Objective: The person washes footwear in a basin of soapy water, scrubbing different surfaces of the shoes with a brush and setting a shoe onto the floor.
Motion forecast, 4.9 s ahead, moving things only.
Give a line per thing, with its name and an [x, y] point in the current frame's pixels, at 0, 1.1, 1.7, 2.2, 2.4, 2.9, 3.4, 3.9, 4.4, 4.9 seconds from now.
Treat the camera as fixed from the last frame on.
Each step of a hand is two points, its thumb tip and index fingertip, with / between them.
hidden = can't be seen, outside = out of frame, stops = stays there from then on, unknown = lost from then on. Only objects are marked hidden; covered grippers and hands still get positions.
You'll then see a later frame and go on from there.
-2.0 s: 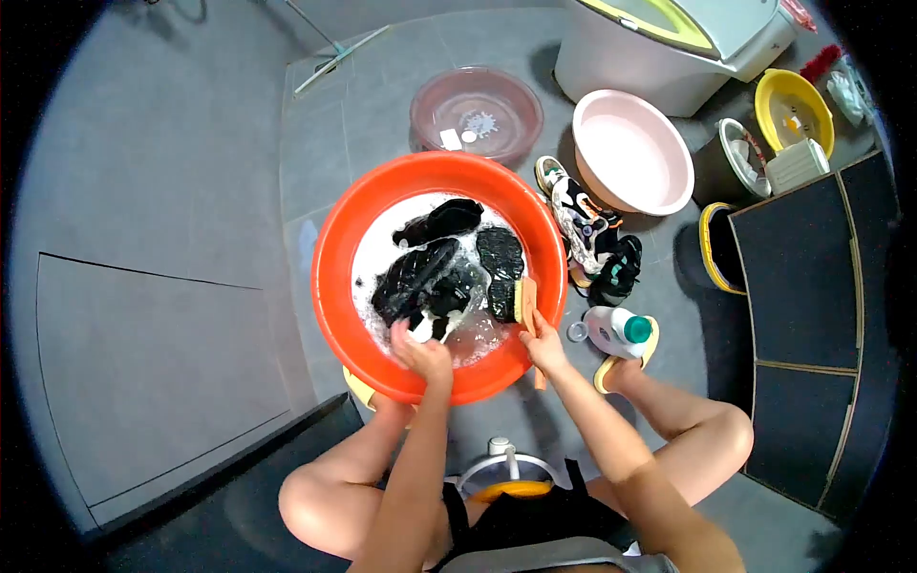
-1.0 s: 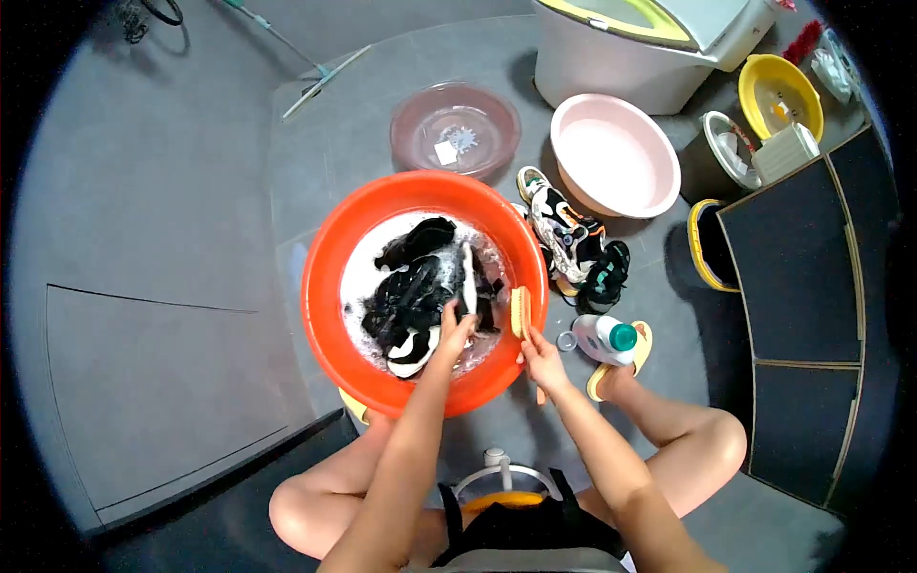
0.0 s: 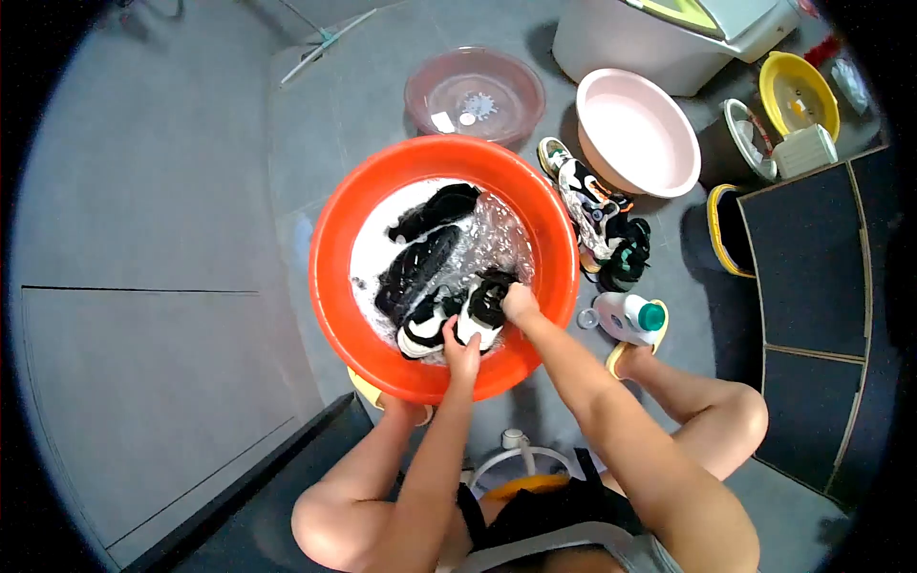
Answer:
wooden scrub brush: hidden [526, 320] [517, 271] [524, 253] [531, 262] [497, 281] [464, 256] [486, 227] [476, 245] [471, 242]
black and white sneaker: [484, 309] [488, 294] [492, 279] [489, 290] [471, 275] [453, 295] [480, 291] [494, 287] [499, 281] [494, 293]
black and white sneaker: [428, 324] [428, 324] [428, 324] [428, 324] [428, 324] [429, 334] [447, 300] [458, 285] [461, 297] [458, 298]
left hand: [477, 334]/[457, 315] [471, 326]/[450, 309] [488, 304]/[482, 276] [489, 301]/[475, 299] [462, 290]/[444, 282] [435, 331]/[421, 312] [471, 311]/[451, 282] [453, 313]/[436, 282] [478, 322]/[464, 278] [471, 320]/[450, 271]
right hand: [507, 298]/[509, 295] [523, 329]/[521, 320] [502, 292]/[521, 284] [509, 274]/[507, 273] [514, 280]/[512, 283] [467, 300]/[479, 299] [476, 297]/[498, 268] [485, 272]/[514, 256] [485, 287]/[520, 260] [482, 285]/[519, 254]

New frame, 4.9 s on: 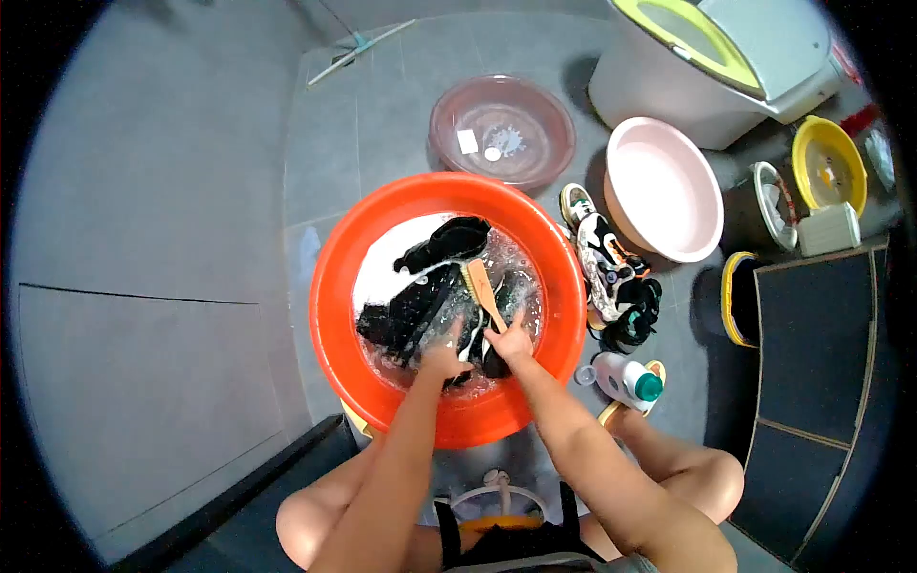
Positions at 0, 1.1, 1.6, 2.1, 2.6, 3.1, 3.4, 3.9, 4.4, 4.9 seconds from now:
wooden scrub brush: [480, 286] [478, 309] [711, 307] [710, 332] [714, 315] [537, 333] [487, 329] [473, 306] [473, 267] [514, 283]
black and white sneaker: [496, 338] [512, 316] [626, 318] [653, 339] [656, 348] [663, 338] stops
black and white sneaker: [458, 341] [438, 325] [557, 290] [649, 311] [641, 313] stops
black ankle boot with white patches: [405, 312] [405, 312] [405, 312] [405, 312] [405, 312] [405, 312] [426, 323] [453, 326] [471, 329] [474, 342]
left hand: [469, 367]/[454, 315] [461, 406]/[419, 367] [574, 328]/[558, 290] [673, 302]/[674, 282] [644, 333]/[654, 313] [403, 376]/[405, 357] [388, 338]/[372, 329] [409, 315]/[404, 322] [442, 332]/[432, 334] [473, 372]/[465, 369]
right hand: [484, 333]/[526, 304] [490, 376]/[548, 345] [671, 332]/[651, 340] [686, 345]/[669, 349] [696, 339]/[697, 334] [534, 380]/[537, 359] [484, 357]/[493, 339] [475, 334]/[476, 321] [481, 294]/[480, 275] [514, 300]/[517, 295]

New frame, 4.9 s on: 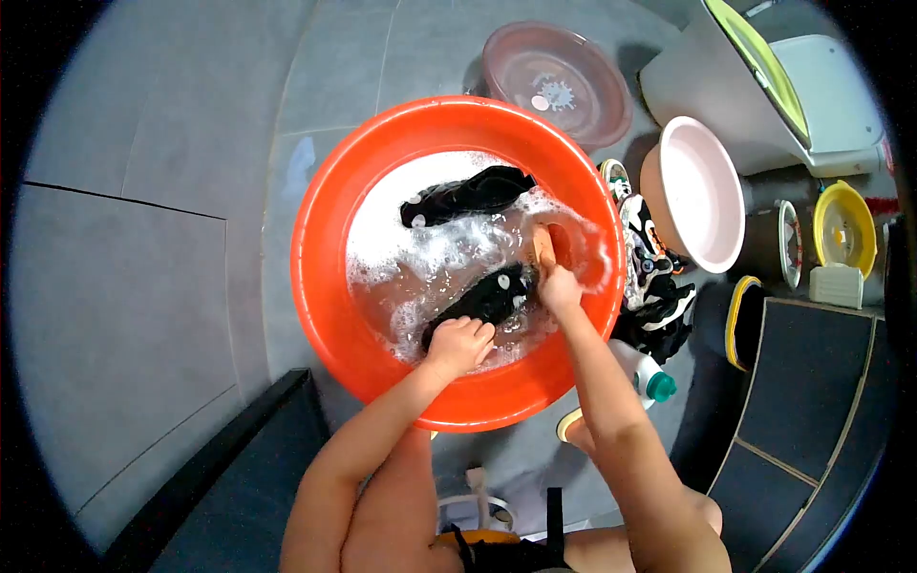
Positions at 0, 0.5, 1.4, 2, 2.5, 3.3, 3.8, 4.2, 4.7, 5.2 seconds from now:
wooden scrub brush: [543, 248] [504, 290] [522, 287] [463, 293] [411, 278] [407, 289] [462, 297] [530, 306] [449, 266] [424, 269]
black ankle boot with white patches: [480, 305] [461, 318] [460, 307] [438, 313] [443, 323] [439, 312] [447, 296] [432, 283] [424, 290] [427, 295]
left hand: [486, 343]/[480, 338] [477, 343]/[468, 298] [443, 307]/[452, 299] [430, 346]/[439, 314] [435, 348]/[443, 312] [421, 311]/[414, 295] [418, 297]/[414, 271] [474, 315]/[480, 297] [431, 308]/[411, 294] [433, 318]/[423, 291]
right hand: [541, 267]/[543, 261] [512, 312]/[508, 294] [527, 310]/[526, 290] [484, 314]/[478, 298] [429, 295]/[421, 283] [423, 315]/[419, 298] [481, 321]/[476, 298] [531, 336]/[538, 311] [455, 285]/[454, 270] [442, 291]/[432, 270]

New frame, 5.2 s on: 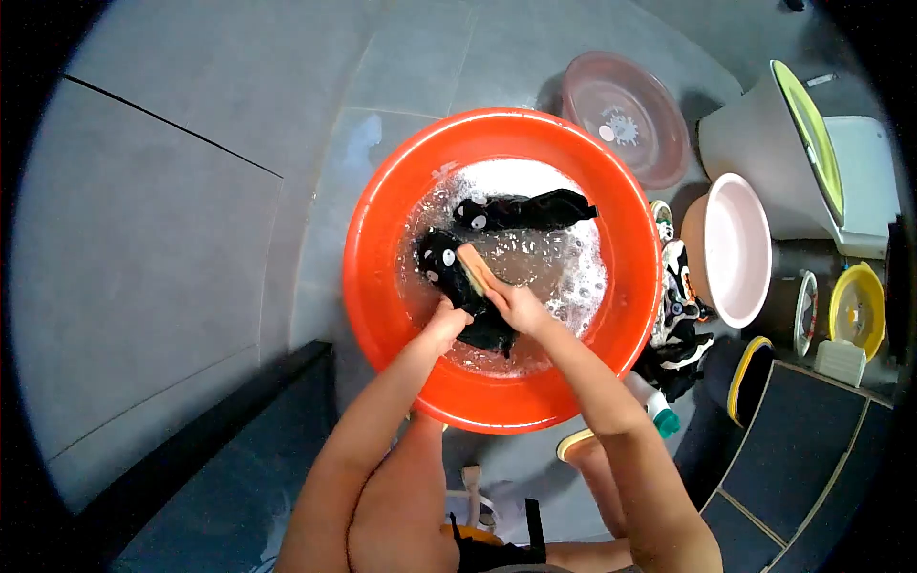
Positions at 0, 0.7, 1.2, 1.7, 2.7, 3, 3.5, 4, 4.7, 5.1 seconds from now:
wooden scrub brush: [476, 269] [488, 271] [519, 289] [510, 302] [453, 238] [481, 298] [497, 268] [481, 278] [534, 291] [507, 274]
black ankle boot with white patches: [464, 294] [474, 295] [478, 292] [467, 298] [470, 314] [470, 318] [476, 309] [465, 290] [473, 282] [471, 278]
left hand: [472, 317]/[465, 290] [462, 285]/[445, 278] [465, 282]/[453, 268] [464, 284]/[452, 251] [438, 261]/[444, 264] [440, 260]/[440, 259] [451, 260]/[435, 253] [449, 251]/[433, 240] [477, 264]/[448, 239] [490, 326]/[484, 279]
right hand: [489, 294]/[483, 272] [502, 292]/[498, 269] [530, 303]/[524, 294] [520, 322]/[522, 300] [466, 249]/[465, 240] [501, 321]/[497, 300] [507, 284]/[509, 274] [492, 296]/[494, 281] [531, 321]/[543, 296] [506, 326]/[524, 279]

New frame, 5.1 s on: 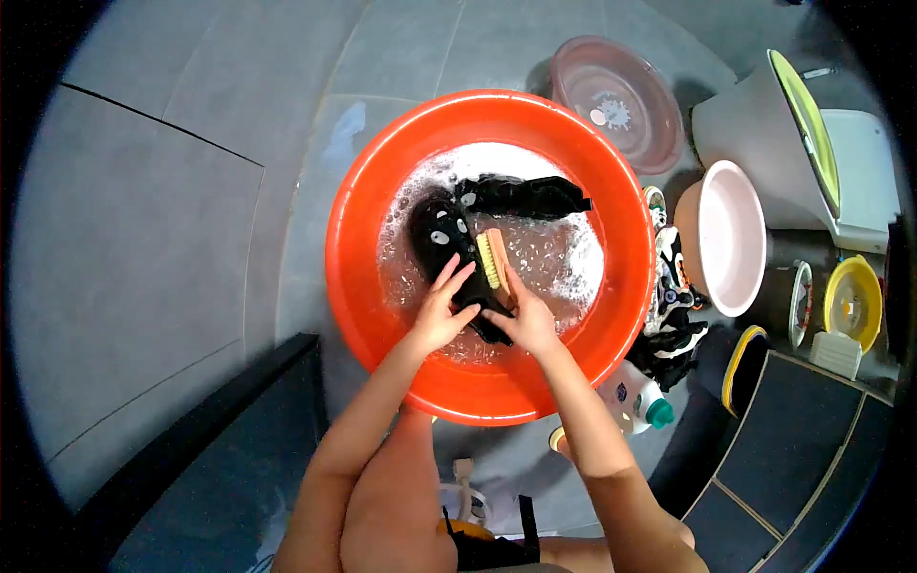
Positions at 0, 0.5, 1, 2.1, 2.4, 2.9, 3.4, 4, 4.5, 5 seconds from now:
wooden scrub brush: [494, 261] [568, 306] [536, 292] hidden hidden [523, 311] [545, 277] [490, 267] [470, 216] [483, 254]
black ankle boot with white patches: [457, 265] [482, 257] [474, 255] [452, 250] [459, 249] [462, 253] [459, 260] [453, 259] [469, 288] [478, 272]
left hand: [477, 314]/[471, 266] [521, 279]/[517, 267] [519, 280]/[524, 268] [421, 233]/[419, 233] [427, 229]/[454, 235] [438, 232]/[432, 223] [472, 272]/[434, 240] [455, 282]/[426, 249] [472, 290]/[439, 257] [471, 278]/[447, 244]
right hand: [495, 315]/[512, 266] [595, 336]/[591, 316] [555, 302]/[544, 291] [500, 291]/[491, 287] [507, 276]/[502, 271] [532, 320]/[522, 309] [553, 320]/[552, 300] [471, 296]/[488, 262] [472, 229]/[472, 211] [486, 272]/[490, 252]

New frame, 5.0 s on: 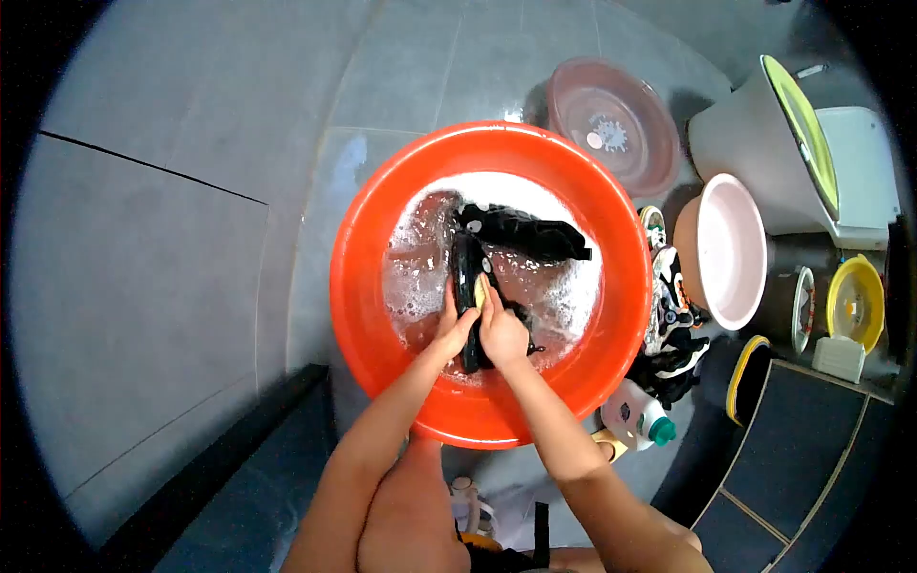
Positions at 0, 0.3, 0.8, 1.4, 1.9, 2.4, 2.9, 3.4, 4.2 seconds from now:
wooden scrub brush: [483, 292] [503, 271] [562, 293] [553, 293] [545, 297] [537, 280] [482, 319] [482, 319] [435, 312]
black ankle boot with white patches: [480, 302] [479, 298] [468, 264] [461, 278] [471, 275] [468, 283] [329, 200] [319, 230] [315, 231]
black ankle boot with white patches: [523, 233] [523, 233] [523, 233] [523, 233] [523, 233] [523, 233] [523, 233] [513, 229] [482, 262]
left hand: [474, 309]/[450, 276] [482, 311]/[446, 278] [477, 311]/[450, 268] [460, 300]/[412, 259] [488, 298]/[436, 255] [475, 304]/[441, 260] [299, 216]/[290, 195] [294, 252]/[292, 248] [461, 270]/[457, 268]
right hand: [488, 304]/[491, 284] [509, 269]/[511, 278] [543, 307]/[559, 291] [539, 304]/[566, 290] [499, 296]/[490, 293] [489, 301]/[496, 286] [477, 267]/[480, 236] [539, 253]/[546, 218] [475, 335]/[473, 334]

